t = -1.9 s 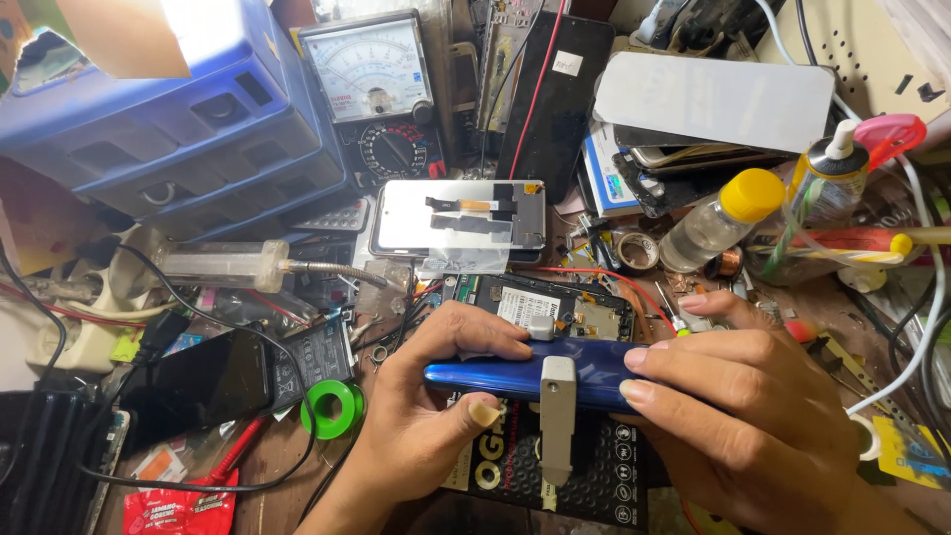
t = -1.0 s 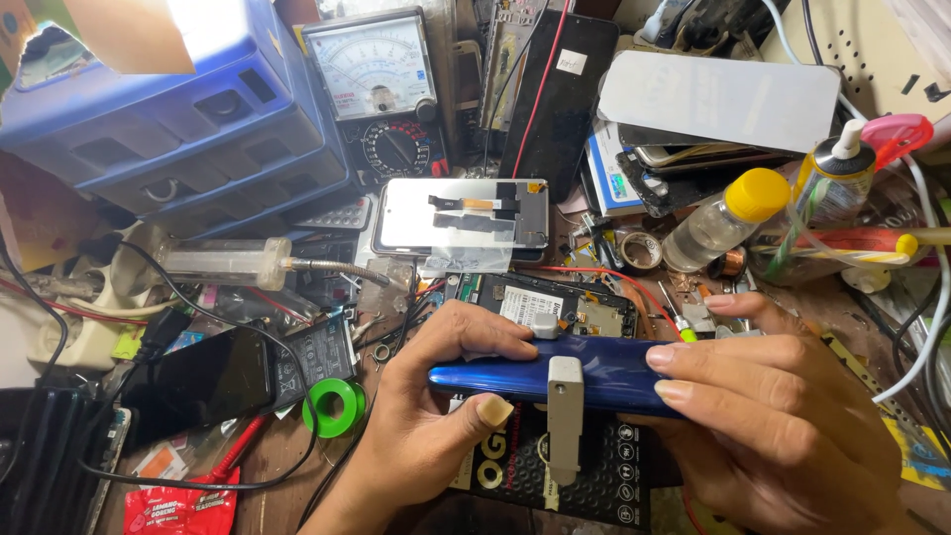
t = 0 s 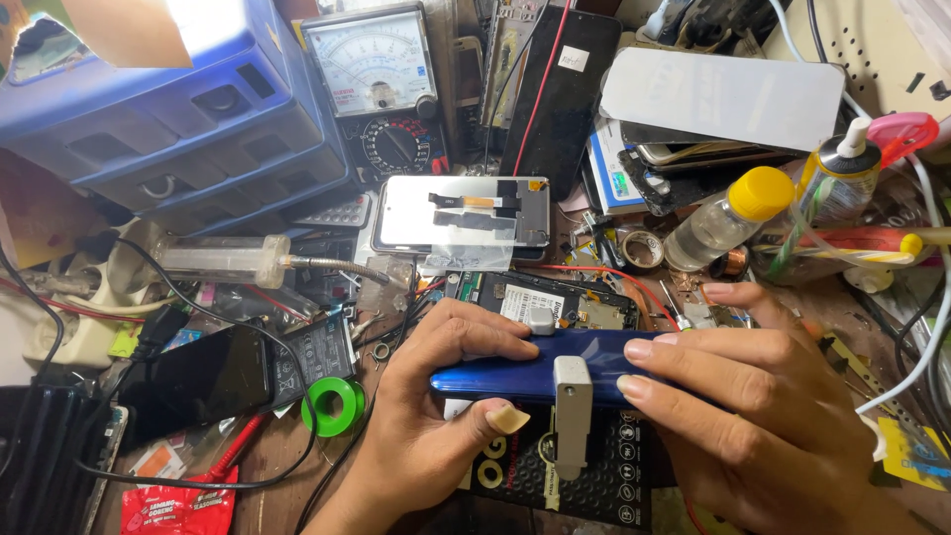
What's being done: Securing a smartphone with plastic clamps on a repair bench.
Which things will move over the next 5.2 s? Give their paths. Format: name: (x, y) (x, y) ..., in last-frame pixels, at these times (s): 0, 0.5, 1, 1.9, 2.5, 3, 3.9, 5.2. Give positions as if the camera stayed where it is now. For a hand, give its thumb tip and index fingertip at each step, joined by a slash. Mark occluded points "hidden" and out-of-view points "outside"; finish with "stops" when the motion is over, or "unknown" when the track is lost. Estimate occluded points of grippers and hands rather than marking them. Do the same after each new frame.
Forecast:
blue POCO smartphone: (582, 372) (584, 372) (587, 376) (566, 394) (568, 394) (570, 401) (596, 389) (557, 336)
grey plastic screw clamp: (572, 415) (577, 414) (580, 419) (586, 423) (589, 426) (593, 430) (618, 453) (536, 372)
grey plastic screw clamp: (542, 320) (543, 321) (548, 326) hidden hidden (567, 452) (523, 368) hidden
left hand: (517, 404)/(530, 356) (526, 402)/(533, 358) (520, 409)/(537, 358) (503, 423)/(524, 378) (511, 413)/(520, 381) (514, 420)/(530, 388) (575, 478)/(580, 467) (460, 357)/(480, 334)
right hand: (642, 413)/(625, 386) (655, 404)/(629, 392) (655, 423)/(642, 392) (649, 393)/(645, 371) (640, 396)/(642, 372) (644, 400)/(644, 374) (676, 421)/(706, 395) (621, 363)/(630, 288)

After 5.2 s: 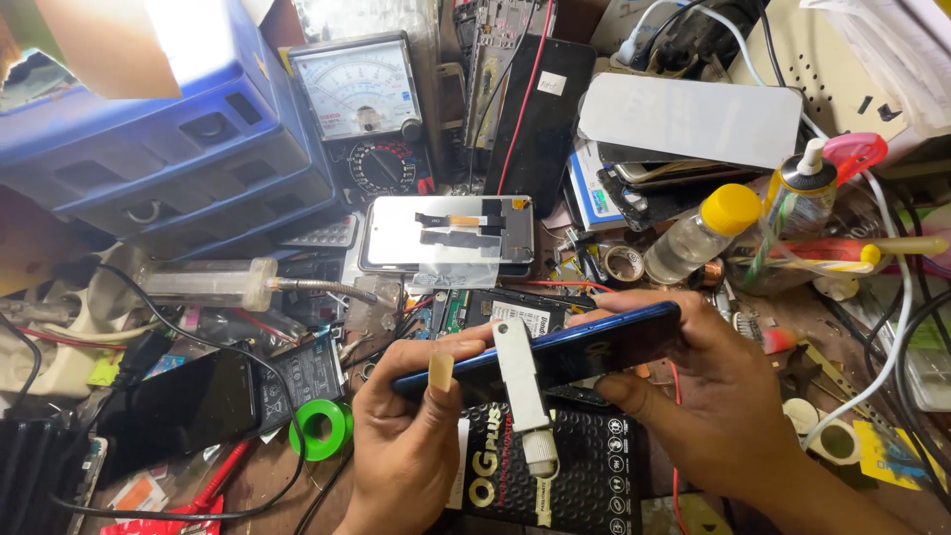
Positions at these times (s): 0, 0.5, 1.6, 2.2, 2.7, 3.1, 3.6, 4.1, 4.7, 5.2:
blue POCO smartphone: (542, 354) (586, 391) (575, 396) (565, 392) (579, 395) (653, 364) (577, 399) (569, 378) (577, 375) (593, 371)
grey plastic screw clamp: (523, 389) (541, 429) (511, 369) (505, 372) (513, 381) (587, 368) (520, 425) (544, 408) (560, 414) (583, 411)
grey plastic screw clamp: hidden (552, 335) (595, 313) (582, 327) (596, 327) (632, 296) (545, 331) (533, 329) (545, 335) (559, 328)
left hand: (448, 377)/(467, 354) (437, 452)/(457, 330) (551, 393)/(538, 438) (520, 427)/(528, 422) (535, 422)/(554, 421) (423, 419)/(391, 260) (449, 365)/(478, 325) (481, 366)/(479, 336) (500, 368)/(494, 343) (482, 372)/(510, 324)
right hand: (606, 378)/(612, 304) (664, 434)/(668, 372) (641, 491)/(610, 432) outside/(614, 436) (663, 534)/(603, 401) (698, 411)/(692, 337) (627, 460)/(613, 361) (605, 423)/(642, 380) (616, 413)/(617, 394) (652, 425)/(650, 391)

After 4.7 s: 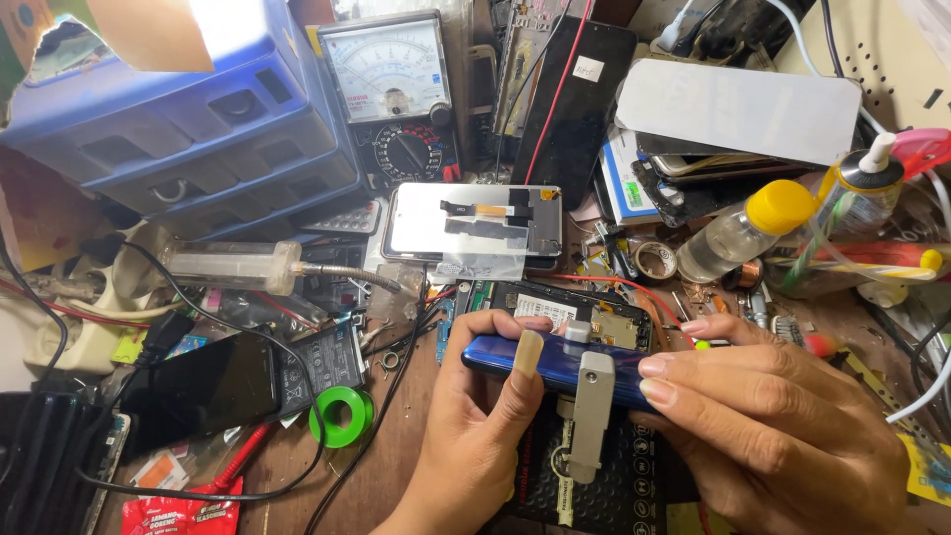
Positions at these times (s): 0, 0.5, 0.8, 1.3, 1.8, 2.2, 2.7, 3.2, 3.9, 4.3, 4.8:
blue POCO smartphone: (609, 374) (629, 371) (623, 375) (619, 389) (614, 386) (614, 383) (612, 386) (612, 384) stops
grey plastic screw clamp: (590, 413) (617, 412) (626, 423) (619, 433) (610, 430) (612, 429) (610, 432) (610, 430) (616, 430) stops
left hand: (528, 363)/(520, 337) (514, 368)/(540, 319) (531, 376)/(544, 357) (544, 407)/(553, 381) (547, 411)/(541, 393) (550, 409)/(544, 391) (540, 411)/(539, 394) (543, 409)/(540, 397) (548, 419)/(544, 397) (549, 417)/(544, 399) (550, 417)/(551, 385)
right hand: (651, 416)/(654, 396) (689, 429)/(690, 395) (704, 403)/(699, 398) (689, 429)/(686, 397) (662, 429)/(680, 390) (667, 411)/(677, 396) (671, 434)/(718, 385) (673, 430)/(706, 407) (671, 422)/(677, 406) (674, 421)/(676, 405) (694, 418)/(683, 404)

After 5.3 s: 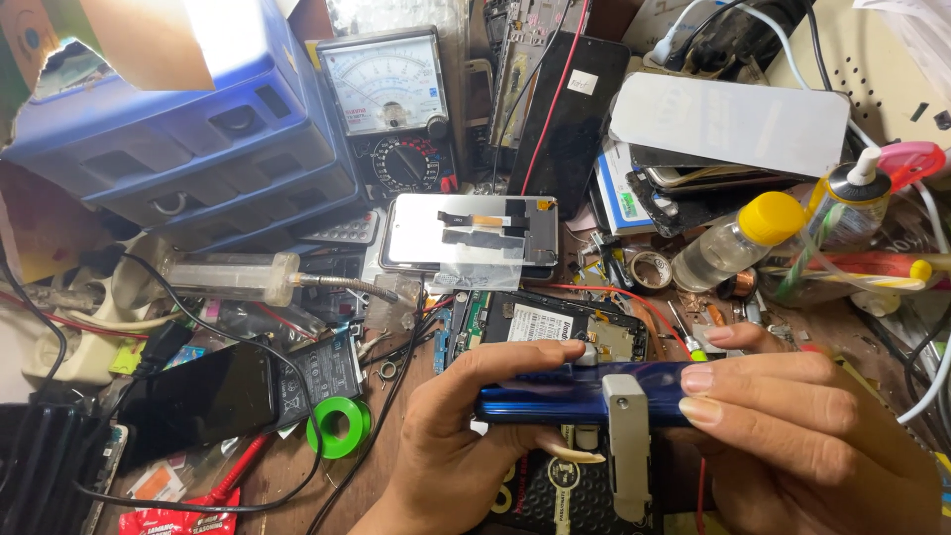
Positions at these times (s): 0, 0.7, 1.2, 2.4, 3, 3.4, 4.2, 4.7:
blue POCO smartphone: (624, 394) (616, 397) (612, 399) (674, 336) (586, 453) (573, 447) (564, 380) (562, 375)
grey plastic screw clamp: (629, 443) (620, 444) (605, 443) (641, 373) (532, 519) (548, 521) (535, 416) (546, 358)
grey plastic screw clamp: (584, 355) (575, 354) (574, 361) (707, 469) (661, 517) (667, 480) (611, 415) (584, 416)
left hand: (565, 430)/(556, 358) (563, 435)/(564, 386) (550, 416)/(559, 385) (506, 402)/(547, 320) (576, 438)/(599, 424) (581, 428)/(620, 375) (464, 328)/(482, 283) (457, 375)/(464, 344)
right hand: (699, 431)/(699, 415) (673, 438)/(691, 415) (662, 434)/(705, 383) (740, 344)/(725, 273) (615, 419)/(591, 391) (639, 406)/(604, 338) (658, 398)/(655, 367) (661, 382)/(656, 357)

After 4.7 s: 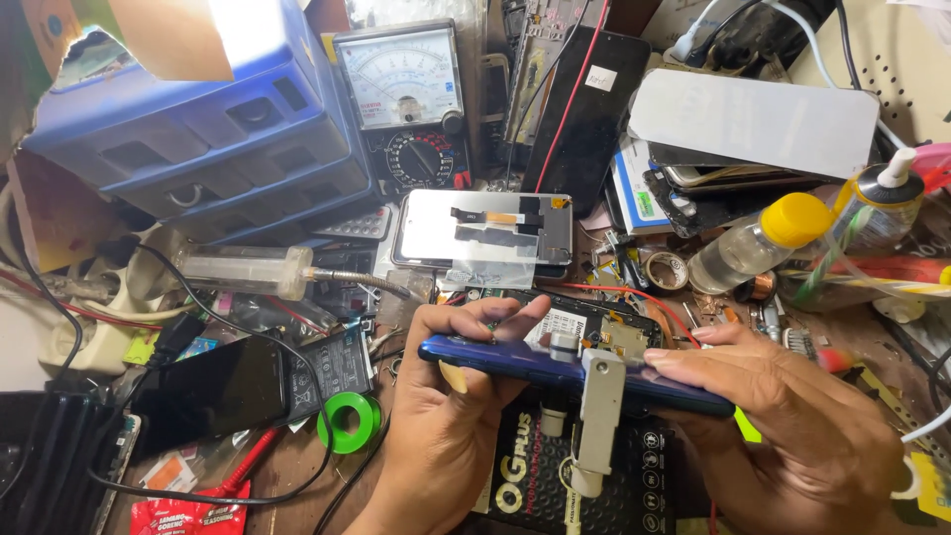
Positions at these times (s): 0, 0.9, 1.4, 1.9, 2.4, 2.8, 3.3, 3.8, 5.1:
blue POCO smartphone: (576, 374) (598, 385) (595, 393) (597, 394) (594, 400) (589, 405) (593, 465) (565, 439) (568, 433)
grey plastic screw clamp: (560, 357) (588, 343) (583, 351) (581, 351) (580, 355) (571, 361) (554, 425) hidden hidden
grey plastic screw clamp: (599, 416) (604, 430) (603, 437) (603, 438) (608, 450) (604, 455) (666, 479) (642, 414) (650, 422)
left hand: (471, 372)/(477, 341) (544, 389)/(506, 368) (532, 395)/(515, 384) (531, 392)/(521, 386) (536, 413)/(555, 417) (532, 401)/(561, 428) (550, 444)/(606, 387) (611, 473)/(580, 375) (552, 474)/(586, 381)
right hand: (677, 384)/(672, 358) (709, 434)/(687, 373) (698, 441)/(668, 376) (701, 437)/(669, 375) (705, 446)/(678, 390) (693, 432)/(669, 399) (708, 400)/(679, 405) (739, 421)/(663, 380) (735, 478)/(682, 399)

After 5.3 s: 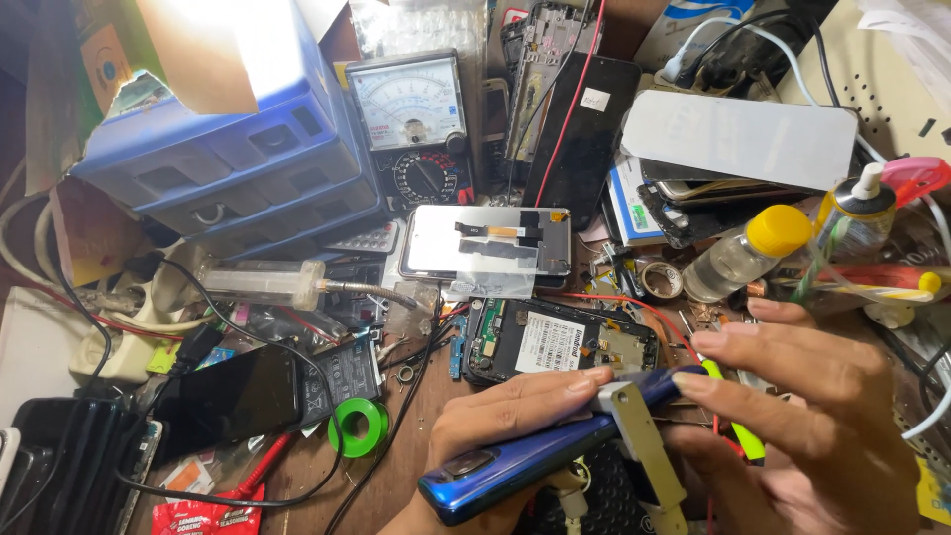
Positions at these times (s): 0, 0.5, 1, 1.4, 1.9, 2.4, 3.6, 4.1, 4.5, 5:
blue POCO smartphone: (562, 441) (587, 460) (594, 426) (591, 427) (582, 433) (572, 411) (576, 396) (568, 390) (559, 387) (562, 385)
grey plastic screw clamp: (571, 487) (576, 473) (580, 460) (585, 483) (579, 480) hidden hidden hidden hidden hidden
grey plastic screw clamp: (645, 446) (653, 478) (670, 454) (654, 455) (638, 452) (621, 417) (620, 420) (607, 417) (593, 405) (595, 406)
left hand: (552, 463)/(594, 391) (549, 473)/(608, 414) (556, 472)/(561, 375) (579, 473)/(562, 410) (584, 456)/(585, 420) (571, 436)/(563, 404) (582, 447)/(574, 417) (568, 431)/(557, 400) (554, 418)/(545, 392) (556, 425)/(547, 399)
right hand: (690, 424)/(695, 382) (683, 460)/(668, 436) (685, 426)/(685, 414) (676, 419)/(665, 407) (660, 431)/(644, 405) (695, 403)/(673, 359) (614, 444)/(632, 432) (601, 493)/(635, 423) (622, 467)/(633, 446) (637, 466)/(659, 477)

